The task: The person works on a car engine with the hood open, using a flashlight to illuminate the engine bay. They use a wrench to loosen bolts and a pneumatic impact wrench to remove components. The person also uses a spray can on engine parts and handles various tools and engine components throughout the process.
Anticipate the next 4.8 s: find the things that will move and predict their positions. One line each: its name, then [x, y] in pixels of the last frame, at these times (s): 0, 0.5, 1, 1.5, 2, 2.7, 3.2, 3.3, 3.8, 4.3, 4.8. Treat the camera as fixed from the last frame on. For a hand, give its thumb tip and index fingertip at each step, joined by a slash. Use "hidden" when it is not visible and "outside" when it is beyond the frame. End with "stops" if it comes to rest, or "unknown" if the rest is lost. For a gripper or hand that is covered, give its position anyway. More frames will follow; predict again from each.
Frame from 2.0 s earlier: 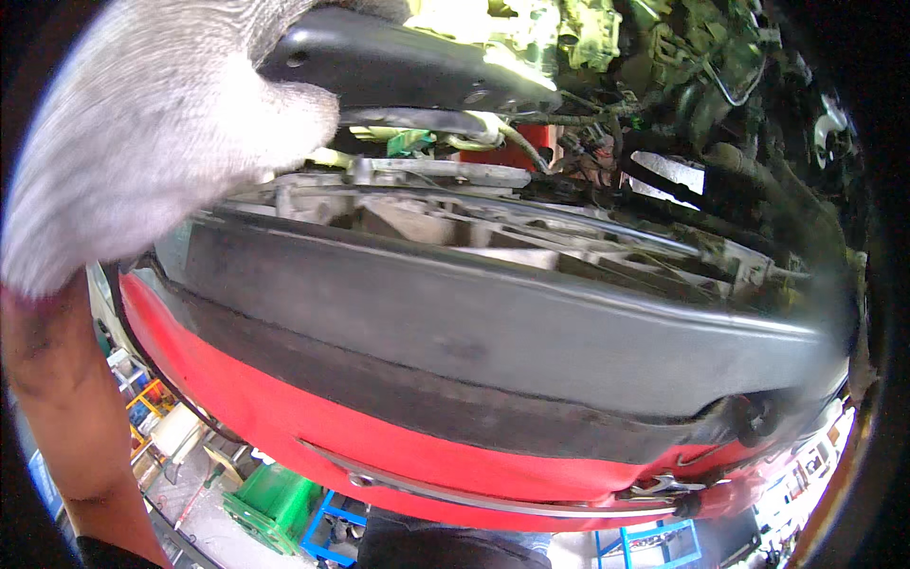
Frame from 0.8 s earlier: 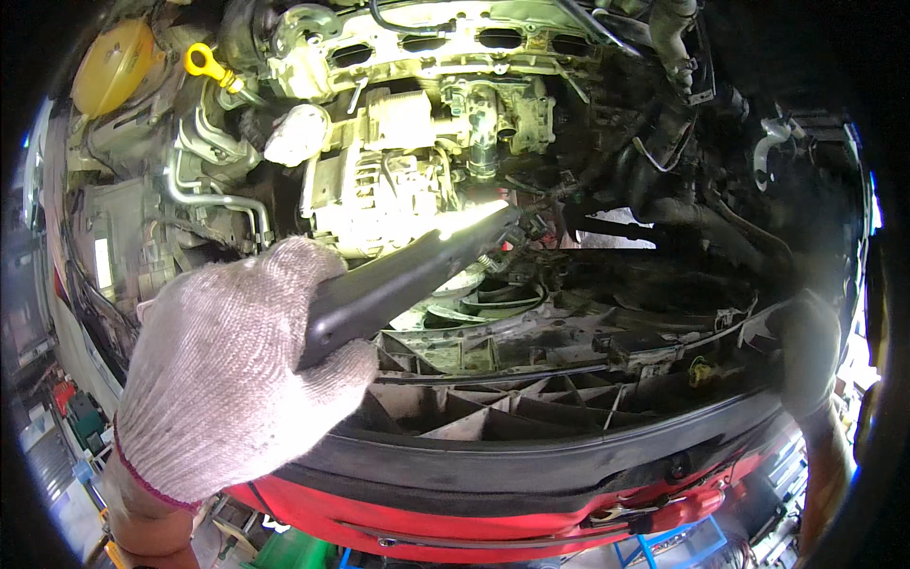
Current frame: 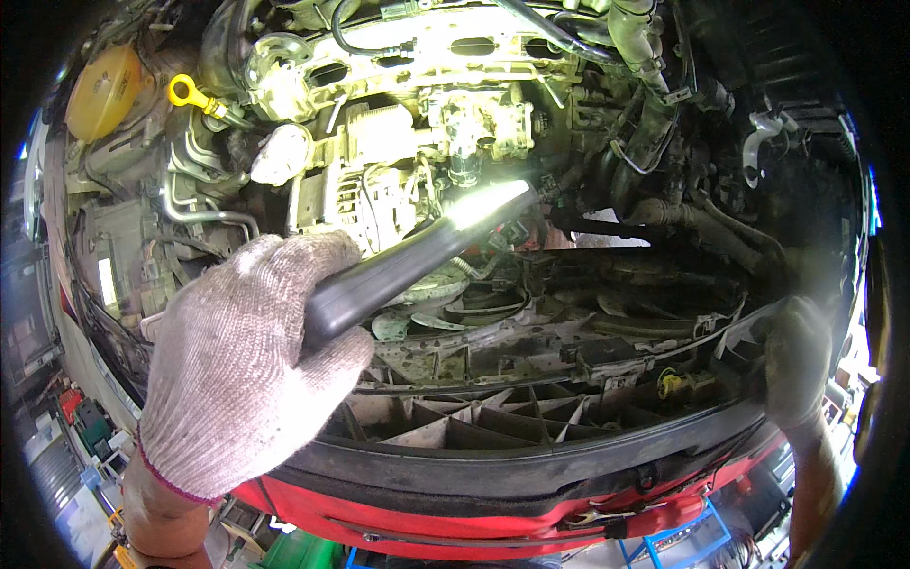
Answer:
black LED bar work light: [405, 260] [399, 273] [513, 258] [620, 247] [645, 254] [572, 149] [617, 211] [618, 213] [575, 192] [428, 154] [703, 265]
left hand: [338, 342]/[327, 261] [358, 352]/[328, 263] [453, 344]/[433, 241] [573, 320]/[566, 214] [615, 317]/[605, 223] [581, 205]/[505, 100] [621, 263]/[573, 170] [622, 263]/[574, 171] [546, 227]/[514, 134] [338, 193]/[303, 115] [679, 367]/[706, 231]
right hand: [769, 340]/[774, 330] [764, 344]/[769, 332] [758, 357]/[765, 335] [759, 371]/[770, 337] [762, 370]/[777, 337] [771, 376]/[780, 339] [778, 387]/[787, 341] [777, 389]/[784, 342] [774, 390]/[776, 357] [757, 379]/[775, 354] [757, 360]/[785, 301]

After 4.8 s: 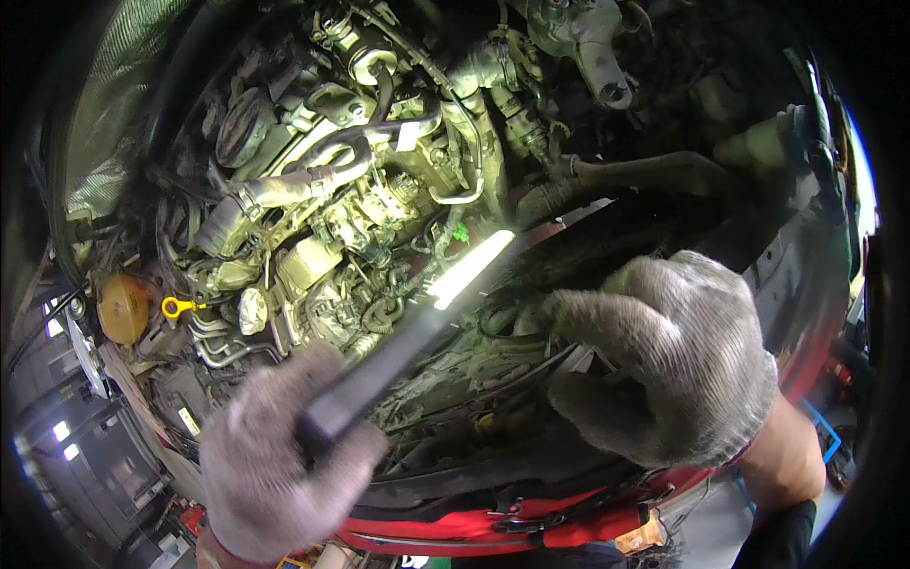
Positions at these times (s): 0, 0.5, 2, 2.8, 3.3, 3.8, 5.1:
black LED bar work light: [402, 346] [516, 384] [539, 342] [516, 339] [509, 343] [509, 344] [535, 346]
left hand: [366, 438]/[329, 356] [384, 276]/[384, 262] [411, 199]/[396, 170] [410, 181]/[392, 185] [410, 184]/[391, 184] [400, 201]/[384, 177] [408, 204]/[380, 162]
right hand: [588, 383]/[576, 315] [522, 412]/[513, 385] [536, 443]/[523, 429] [503, 446]/[489, 429] [488, 460]/[474, 440] [497, 467]/[483, 447] [534, 452]/[516, 425]

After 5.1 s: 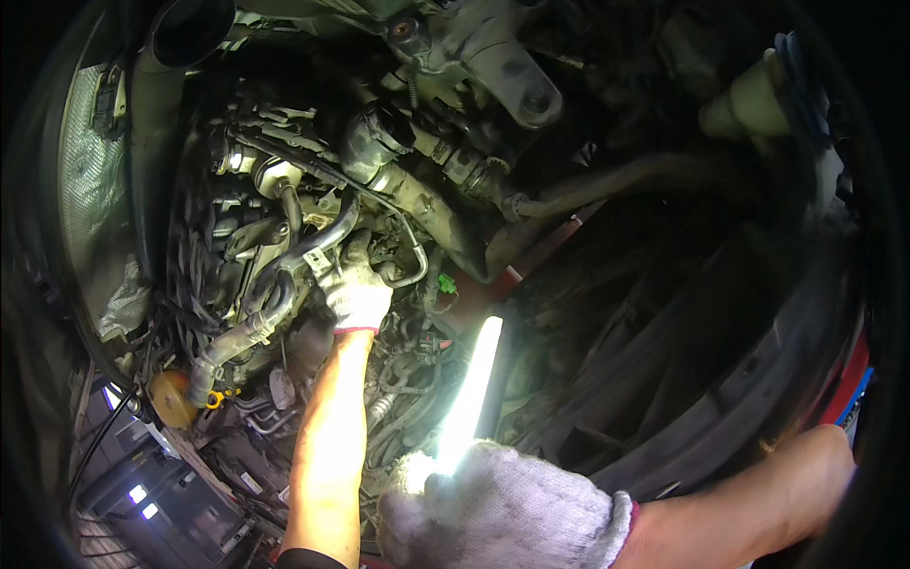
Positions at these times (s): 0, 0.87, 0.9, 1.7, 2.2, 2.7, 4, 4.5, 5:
black LED bar work light: [458, 455] [410, 473] [414, 466] [342, 514] [318, 536] [204, 541] [369, 363] [430, 338] [429, 346]
long red-handled screwdriver: hidden hidden hidden [472, 550] [487, 525] [573, 521] [343, 461] [324, 425] [335, 413]
left hand: [393, 262]/[353, 230] outside/[371, 537] outside/[378, 539] [258, 562]/[290, 546] outside outside [355, 422]/[347, 381] [400, 389]/[403, 373] [346, 332]/[367, 337]
right hand: [446, 552]/[430, 531] [424, 510]/[393, 485] [428, 504]/[393, 477] [573, 519]/[564, 501] [525, 508]/[519, 489] [595, 529]/[605, 510] [329, 498]/[350, 485] [308, 467]/[326, 459] [314, 461]/[309, 476]

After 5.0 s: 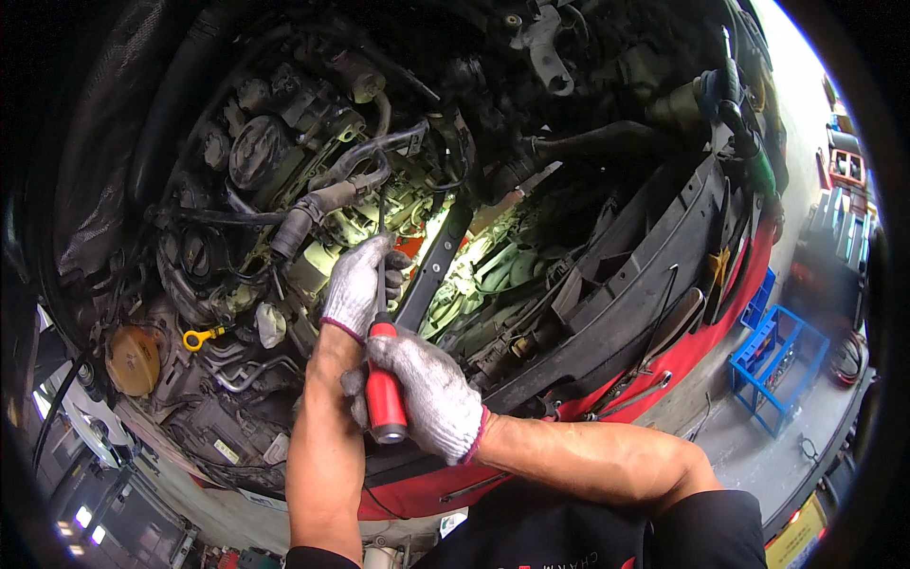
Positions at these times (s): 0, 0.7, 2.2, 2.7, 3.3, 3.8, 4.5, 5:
long red-handled screwdriver: [381, 306] [358, 308] [379, 292] [360, 290] [338, 274] [321, 295] [323, 264] [357, 269]
left hand: [382, 237]/[395, 246] [370, 247]/[384, 244] [379, 217]/[390, 227] [380, 225]/[387, 246] [378, 220]/[379, 236] [363, 232]/[372, 238] [381, 214]/[383, 223] [390, 216]/[390, 225]
right hand: [382, 342]/[363, 371] [330, 358]/[346, 350] [375, 321]/[373, 346] [333, 311]/[336, 339] [301, 285]/[305, 325] [270, 330]/[309, 313] [302, 261]/[293, 299] [332, 273]/[324, 288]

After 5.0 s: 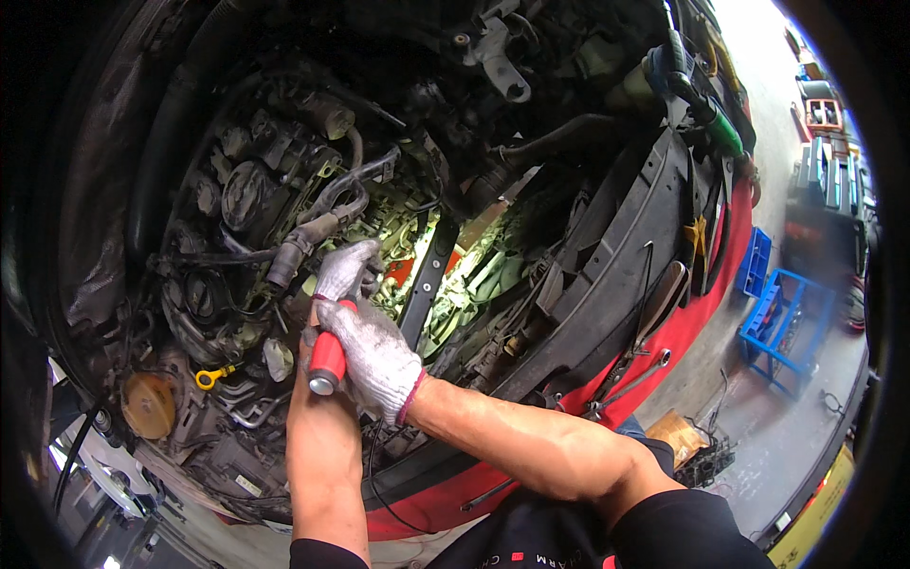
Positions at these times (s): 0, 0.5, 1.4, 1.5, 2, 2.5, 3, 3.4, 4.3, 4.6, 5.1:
long red-handled screwdriver: [350, 296] [362, 315] [339, 325] [347, 320] [341, 292] [357, 287] [307, 288] [344, 323] [324, 300] [348, 303] [365, 319]
left hand: [376, 243]/[377, 251] [370, 250]/[374, 262] [350, 260]/[357, 276] [354, 258]/[363, 274] [353, 228]/[363, 236] [365, 220]/[370, 233] [349, 217]/[356, 234] [365, 246]/[372, 257] [363, 237]/[370, 244] [374, 240]/[376, 261] [383, 249]/[385, 270]
right hand: [324, 300]/[321, 316] [346, 342]/[346, 358] [310, 369]/[331, 371] [321, 369]/[341, 369] [321, 315]/[326, 330] [353, 282]/[343, 314] [269, 313]/[285, 320] [306, 365]/[326, 378] [286, 319]/[296, 337] [319, 329]/[329, 355] [336, 365]/[353, 373]

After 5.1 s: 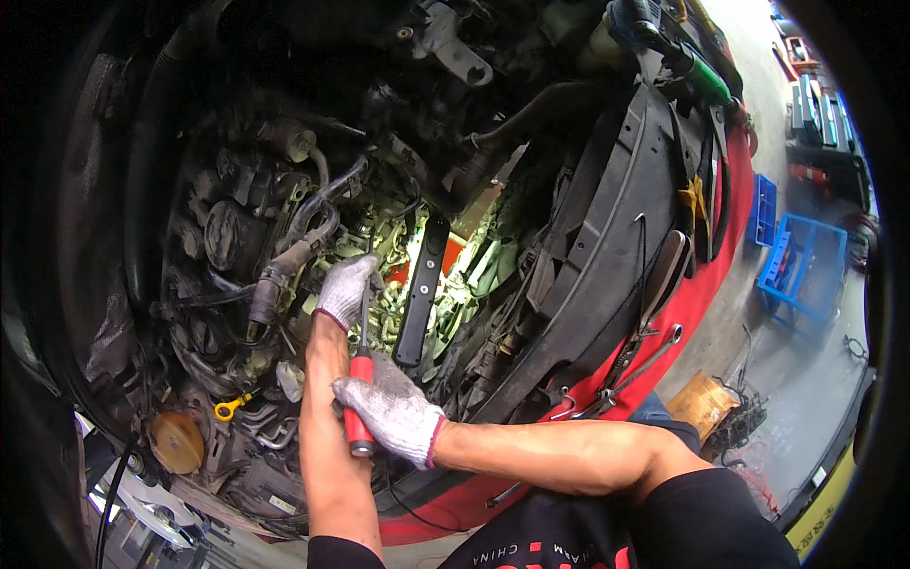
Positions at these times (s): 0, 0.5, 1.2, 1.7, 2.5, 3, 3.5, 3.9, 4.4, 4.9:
long red-handled screwdriver: [364, 330] [377, 345] [372, 345] [338, 356] [325, 351] [316, 350] [313, 357] [324, 347] [329, 347] [331, 342]
left hand: [375, 255]/[381, 275] [375, 258]/[382, 266] [361, 269]/[380, 274] [289, 417]/[298, 386] [257, 415]/[273, 387] [234, 446]/[231, 394] [253, 429]/[249, 399] [260, 420]/[255, 385] [281, 420]/[288, 390] [273, 413]/[275, 388]
right hand: [337, 383]/[357, 387] [358, 396]/[370, 398] [353, 393]/[366, 396] [328, 356]/[339, 362] [312, 350]/[325, 360] [312, 338]/[310, 360] [304, 346]/[304, 358] [322, 345]/[329, 348] [325, 339]/[323, 353] [322, 336]/[329, 346]

